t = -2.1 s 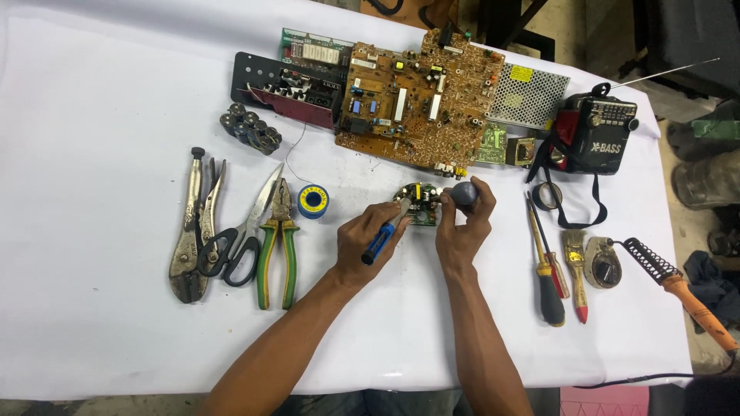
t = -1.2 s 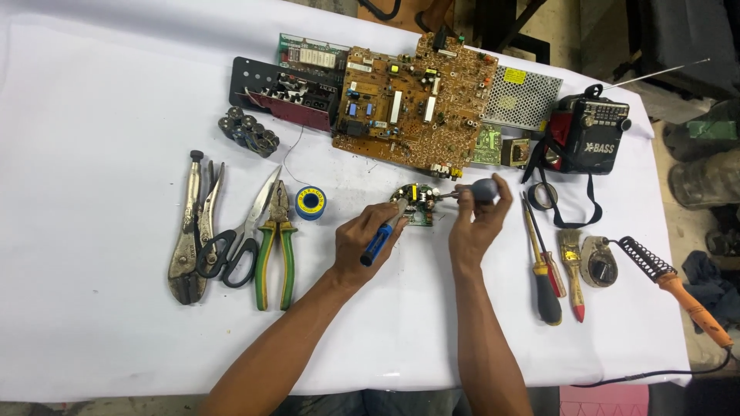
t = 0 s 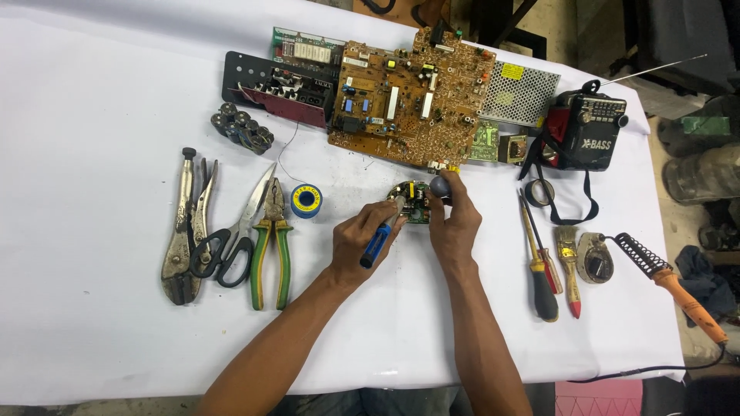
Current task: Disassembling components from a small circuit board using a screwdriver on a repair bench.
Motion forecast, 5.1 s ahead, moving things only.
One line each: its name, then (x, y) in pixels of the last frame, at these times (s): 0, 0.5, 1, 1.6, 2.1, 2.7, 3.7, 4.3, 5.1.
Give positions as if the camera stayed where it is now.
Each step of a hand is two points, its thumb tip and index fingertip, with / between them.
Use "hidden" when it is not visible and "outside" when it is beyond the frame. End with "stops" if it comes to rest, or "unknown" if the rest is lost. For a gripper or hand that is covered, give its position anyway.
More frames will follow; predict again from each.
gray-handled screwdriver: (439, 187) (463, 189) (462, 192) (455, 195) (459, 198) (455, 197) (420, 194) (450, 184) (437, 180)
right hand: (433, 192)/(447, 172) (451, 189)/(476, 174) (450, 191)/(476, 177) (448, 197)/(466, 178) (444, 197)/(472, 181) (438, 196)/(466, 182) (413, 198)/(429, 176) (436, 187)/(463, 166) (424, 186)/(446, 163)

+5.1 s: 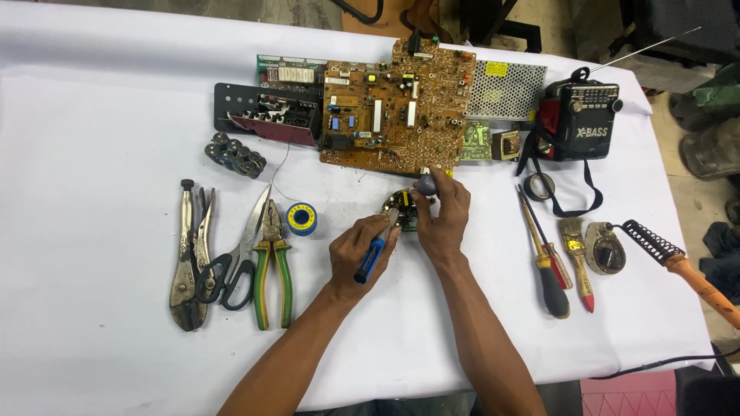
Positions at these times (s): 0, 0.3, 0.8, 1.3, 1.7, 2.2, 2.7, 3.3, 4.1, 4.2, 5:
blue-handled metal tool: (375, 251) (374, 250) (372, 251) (374, 250) (376, 250) (375, 249) (374, 250) (371, 255) (374, 258) (375, 256) (355, 242)
gray-handled screwdriver: (427, 186) (428, 188) (435, 186) (431, 186) (436, 187) (434, 184) (436, 186) (424, 195) (415, 193) (411, 193) (435, 196)
left hand: (399, 227)/(388, 226) (398, 228)/(388, 227) (398, 229)/(388, 226) (400, 227)/(388, 227) (398, 227)/(390, 226) (396, 226)/(388, 225) (397, 227)/(386, 224) (391, 227)/(384, 227) (395, 229)/(385, 230) (394, 229)/(386, 229) (381, 220)/(373, 221)
right hand: (415, 193)/(434, 168) (420, 194)/(439, 169) (426, 192)/(449, 166) (424, 193)/(443, 168) (428, 192)/(449, 167) (424, 189)/(443, 164) (426, 192)/(448, 168) (413, 200)/(435, 176) (409, 198)/(423, 177) (404, 198)/(418, 176) (424, 201)/(444, 178)

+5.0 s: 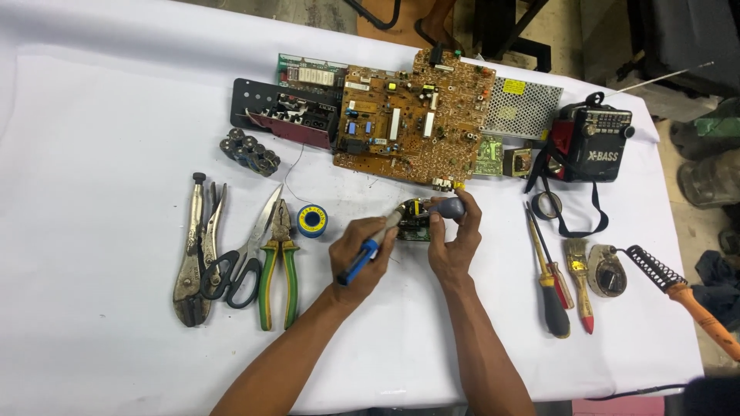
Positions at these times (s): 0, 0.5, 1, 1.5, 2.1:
blue-handled metal tool: (367, 250) (367, 240) (361, 252) (379, 259) (386, 265)
gray-handled screwdriver: (447, 208) (421, 213) (420, 214) (428, 209) (430, 205)
left hand: (394, 229)/(385, 229) (394, 226)/(384, 222) (392, 228)/(379, 229) (402, 237)/(393, 238) (408, 238)/(399, 239)
right hand: (436, 212)/(458, 192) (416, 217)/(431, 196) (413, 217)/(430, 197) (419, 212)/(437, 191) (422, 210)/(440, 190)

